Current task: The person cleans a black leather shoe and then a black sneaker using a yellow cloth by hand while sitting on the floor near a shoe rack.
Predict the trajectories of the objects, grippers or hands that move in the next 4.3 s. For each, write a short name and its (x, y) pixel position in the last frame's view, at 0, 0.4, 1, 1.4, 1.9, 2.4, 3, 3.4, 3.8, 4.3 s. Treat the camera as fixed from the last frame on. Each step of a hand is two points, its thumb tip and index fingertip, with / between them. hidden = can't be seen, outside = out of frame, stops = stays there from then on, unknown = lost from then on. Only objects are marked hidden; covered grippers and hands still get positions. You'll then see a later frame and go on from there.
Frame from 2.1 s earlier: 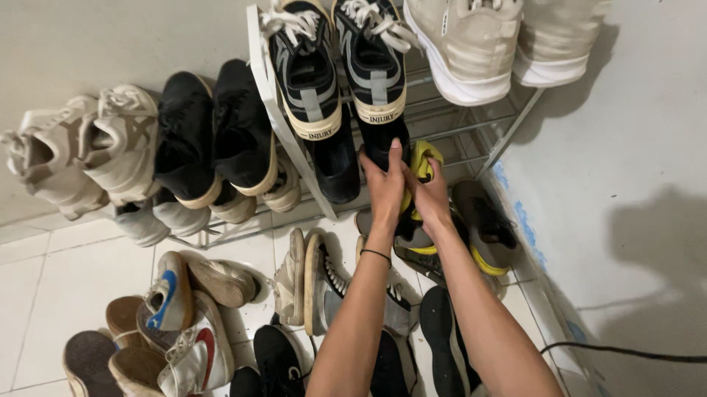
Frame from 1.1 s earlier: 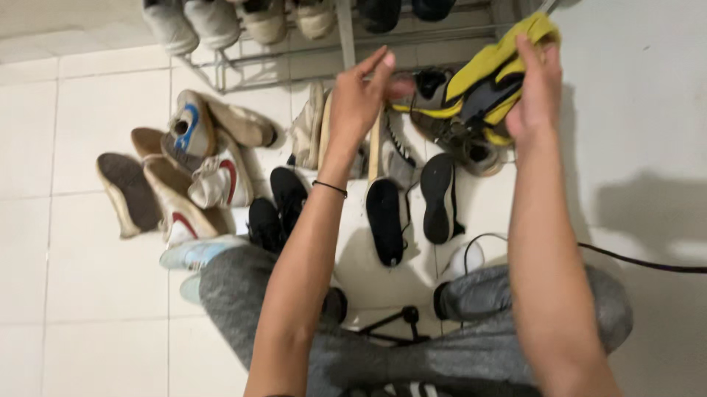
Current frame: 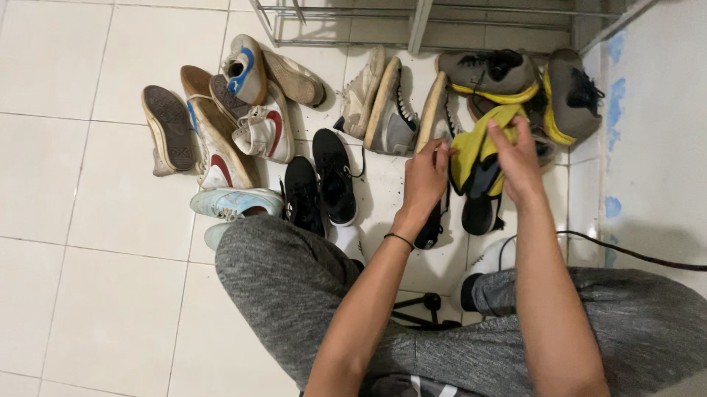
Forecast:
yellow cloth: (481, 149) (461, 153) (479, 128) (488, 119) (589, 35) (550, 136) (415, 208) (565, 126) (562, 142) (519, 169)
black sneaker with white ring logo: (335, 176) (335, 176) (391, 120) hidden hidden hidden (636, 115) (569, 127) (513, 145) (545, 160)
left hand: (444, 143)/(448, 142) (409, 140)/(406, 135) (398, 145)/(388, 137) (453, 118)/(447, 98) (544, 133)/(546, 77) (482, 53)/outside (422, 34)/(457, 45) (416, 49)/(447, 49) (400, 57)/(431, 61) (405, 66)/(437, 65)
right hand: (494, 122)/(502, 111) (481, 108)/(476, 112) (481, 89)/(482, 99) (484, 62)/(489, 96) (543, 44)/(563, 33) (522, 137)/(543, 117) (432, 241)/(441, 233) (511, 140)/(565, 93) (530, 142)/(541, 92) (490, 164)/(502, 100)

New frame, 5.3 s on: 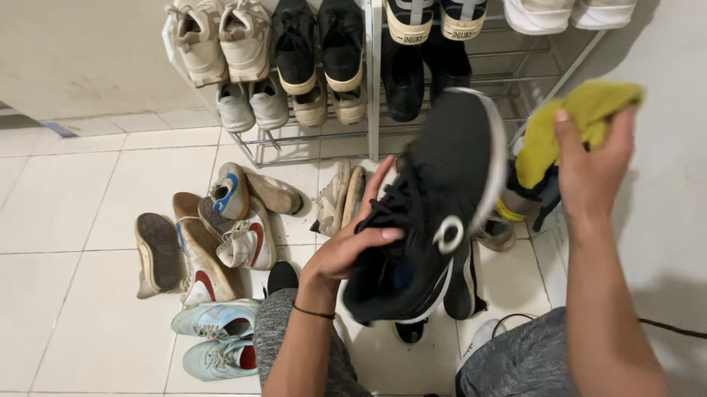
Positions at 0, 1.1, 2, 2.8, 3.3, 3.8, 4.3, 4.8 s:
yellow cloth: (563, 130) (416, 195) (464, 150) (403, 218) (462, 185) (467, 174) (428, 184) (443, 175)
black sneaker with white ring logo: (433, 207) (399, 192) (416, 201) (376, 182) (391, 191) (383, 187) (393, 193) (394, 197)
left hand: (390, 239)/(387, 166) (373, 220)/(364, 153) (387, 212)/(401, 195) (337, 187)/(357, 177) (347, 197)/(364, 194) (338, 197)/(355, 190) (356, 198)/(367, 195) (357, 208)/(374, 179)
right hand: (552, 121)/(577, 103) (413, 224)/(417, 207) (437, 173)/(453, 155) (408, 242)/(418, 229) (485, 179)/(468, 151) (463, 173)/(463, 173) (407, 206)/(422, 191) (429, 188)/(441, 180)

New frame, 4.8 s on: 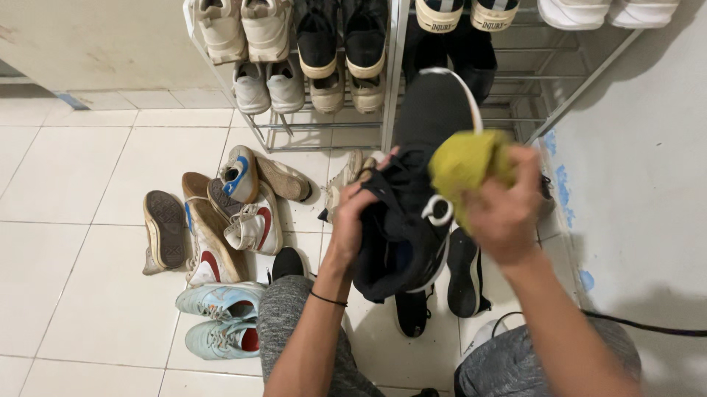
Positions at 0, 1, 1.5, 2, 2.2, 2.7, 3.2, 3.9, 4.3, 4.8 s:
yellow cloth: (468, 165) (459, 164) (463, 171) (503, 146) (463, 177) (468, 173) (463, 166) (494, 132) (500, 137) (500, 134)
black sneaker with white ring logo: (415, 185) (408, 193) (422, 199) (425, 201) (412, 188) (413, 192) (418, 206) (430, 220) stops
left hand: (377, 194)/(396, 165) (380, 192)/(393, 159) (393, 198)/(413, 180) (396, 204)/(415, 202) (380, 191)/(397, 192) (380, 199)/(392, 203) (391, 213)/(408, 198) (408, 227)/(418, 217) (409, 232)/(418, 222) (410, 233)/(419, 219)
right hand: (452, 178)/(465, 171) (472, 189)/(466, 181) (457, 192)/(463, 182) (487, 154)/(493, 150) (447, 198)/(456, 188) (456, 190)/(461, 176) (452, 190)/(457, 172) (471, 147)/(483, 137) (483, 163)/(481, 148) (474, 150)/(489, 144)

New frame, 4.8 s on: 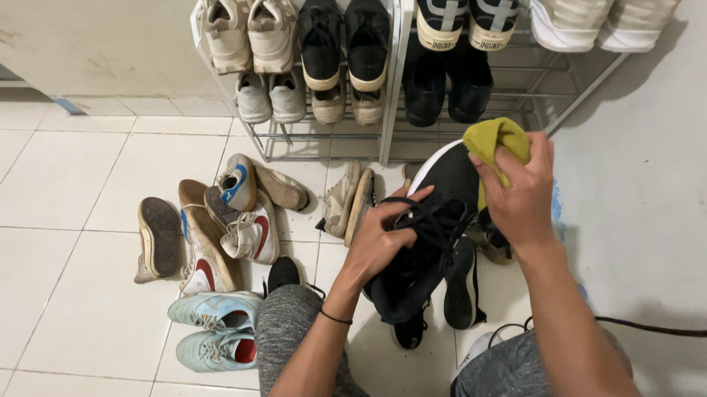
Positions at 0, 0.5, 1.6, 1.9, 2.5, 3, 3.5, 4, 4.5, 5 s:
yellow cloth: (495, 146) (502, 144) (448, 184) (461, 169) (453, 179) (433, 192) (457, 178) (445, 183) (423, 205) (424, 203)
black sneaker with white ring logo: (431, 229) (427, 224) (420, 230) (421, 225) (410, 209) (401, 205) (408, 208) (397, 209) (383, 199) (365, 193)
left hand: (408, 240)/(417, 226) (403, 238)/(417, 225) (409, 235)/(423, 203) (413, 243)/(435, 207) (377, 230)/(399, 192) (367, 215)/(374, 207) (372, 218)/(388, 181) (358, 218)/(369, 212) (348, 204)/(358, 196) (330, 205)/(341, 188)
right hand: (470, 161)/(485, 155) (480, 151)/(493, 145) (418, 205)/(431, 186) (441, 177)/(457, 166) (435, 196)/(448, 184) (421, 219)/(438, 213) (441, 189)/(451, 186) (443, 186)/(448, 181) (422, 216)/(421, 204) (420, 213)/(425, 201)

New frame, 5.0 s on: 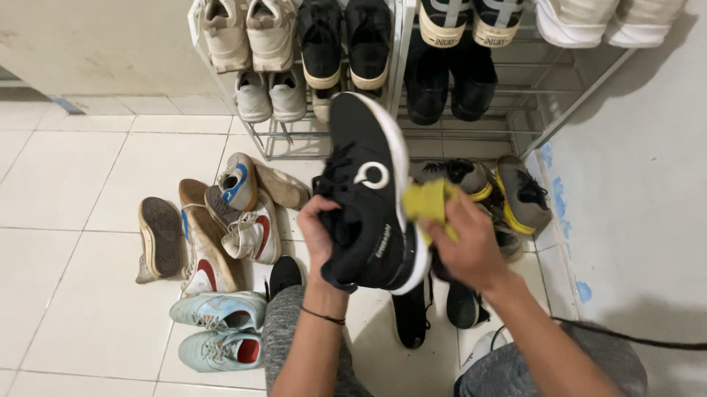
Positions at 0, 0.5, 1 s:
yellow cloth: (429, 205) (421, 221) (415, 229)
right hand: (424, 215)/(429, 203) (406, 242)/(419, 229) (399, 248)/(415, 234)

